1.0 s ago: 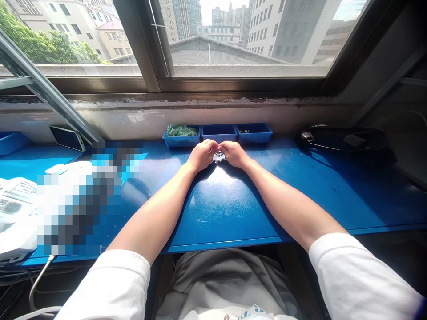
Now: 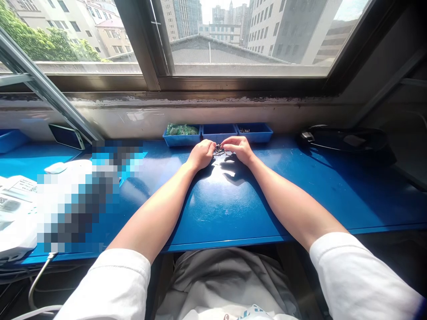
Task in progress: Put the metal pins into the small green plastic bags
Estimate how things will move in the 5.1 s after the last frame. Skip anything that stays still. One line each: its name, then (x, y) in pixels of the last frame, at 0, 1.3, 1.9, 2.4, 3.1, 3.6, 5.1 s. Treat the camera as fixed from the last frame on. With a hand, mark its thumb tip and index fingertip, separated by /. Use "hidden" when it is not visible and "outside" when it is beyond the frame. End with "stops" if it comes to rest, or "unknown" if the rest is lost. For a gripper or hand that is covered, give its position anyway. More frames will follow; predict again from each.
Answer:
left hand: (215, 144)/(216, 149) (218, 155)/(218, 154) (217, 154)/(219, 152) (218, 150)/(218, 151) (218, 149)/(219, 150) (218, 148)/(219, 149) (216, 155)/(215, 156)

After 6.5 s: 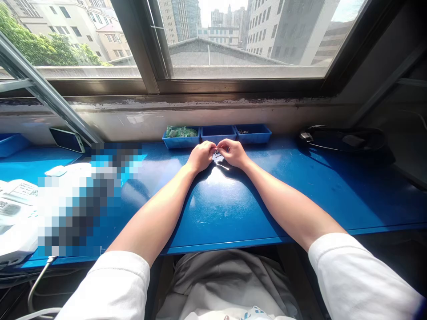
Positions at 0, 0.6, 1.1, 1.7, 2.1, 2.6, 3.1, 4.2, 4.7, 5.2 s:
right hand: (218, 150)/(217, 150) (228, 146)/(230, 130) (225, 142)/(227, 137) (221, 157)/(219, 157) (220, 151)/(219, 153) (221, 149)/(219, 152) (220, 149)/(220, 150) (229, 146)/(226, 145) (218, 154)/(218, 156) (220, 154)/(218, 156)

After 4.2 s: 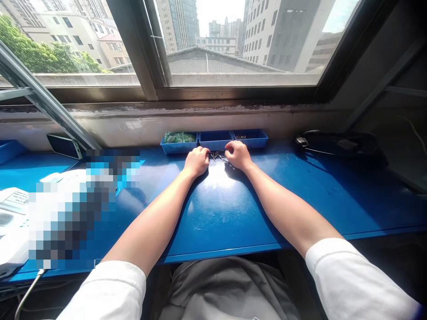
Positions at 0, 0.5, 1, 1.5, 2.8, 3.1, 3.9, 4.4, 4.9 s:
small metal pin: hidden (216, 157) (216, 157) (214, 156) (216, 153) (226, 135) hidden hidden hidden
left hand: (208, 155)/(210, 152) (210, 160)/(215, 158) (212, 160)/(216, 160) (211, 156)/(215, 154) (212, 154)/(214, 155) (211, 155)/(211, 146) (209, 158)/(211, 153) (210, 158)/(212, 154) (216, 160)/(217, 155)
right hand: (227, 151)/(224, 150) (216, 159)/(216, 161) (218, 159)/(216, 161) (216, 158)/(214, 158) (218, 157)/(216, 156) (229, 148)/(226, 139) (235, 147)/(236, 141) (225, 158)/(224, 159) (217, 156)/(216, 155)

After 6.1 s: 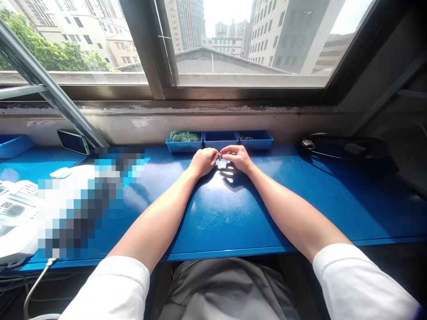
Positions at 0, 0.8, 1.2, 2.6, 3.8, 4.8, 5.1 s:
small metal pin: hidden hidden (224, 155) (218, 155) (233, 133) hidden hidden
left hand: (219, 155)/(219, 157) (217, 160)/(215, 151) (216, 159)/(216, 154) (213, 154)/(215, 158) (209, 158)/(214, 150) (214, 153)/(217, 153) (214, 154)/(217, 152)
right hand: (222, 157)/(220, 155) (229, 154)/(231, 137) (226, 155)/(228, 158) (221, 158)/(221, 158) (234, 149)/(234, 137) (225, 162)/(218, 155) (224, 163)/(217, 156)

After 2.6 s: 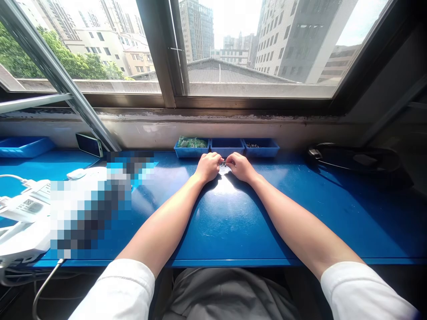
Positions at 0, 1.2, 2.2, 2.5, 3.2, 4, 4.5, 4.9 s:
small metal pin: (224, 161) (240, 140) hidden hidden hidden hidden hidden hidden
small metal pin: hidden hidden (223, 159) (223, 159) (235, 145) (236, 143) (248, 139) hidden
right hand: (227, 164)/(227, 165) (240, 156)/(240, 144) (231, 168)/(224, 161) (230, 169)/(223, 162) (238, 160)/(235, 148) (236, 163)/(236, 146) (244, 159)/(248, 142) (238, 160)/(235, 155)

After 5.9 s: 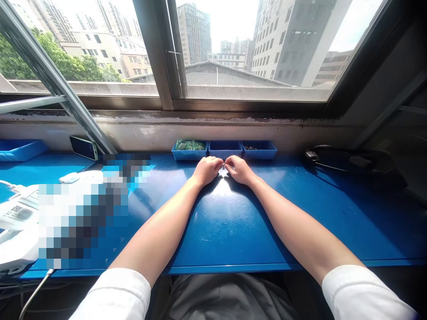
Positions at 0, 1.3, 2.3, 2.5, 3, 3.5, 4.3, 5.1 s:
small metal pin: hidden hidden (223, 166) (222, 166) (222, 162) (222, 161) (256, 140) hidden
left hand: (222, 165)/(223, 165) (213, 164)/(215, 157) (219, 166)/(216, 165) (215, 165)/(213, 168) (218, 161)/(218, 164) (217, 162)/(220, 164) (213, 164)/(213, 162) (222, 171)/(224, 163)
right hand: (226, 165)/(225, 166) (232, 164)/(234, 147) (227, 170)/(222, 168) (228, 170)/(222, 168) (226, 164)/(224, 166) (224, 169)/(224, 163) (245, 159)/(251, 144) (229, 169)/(224, 159)

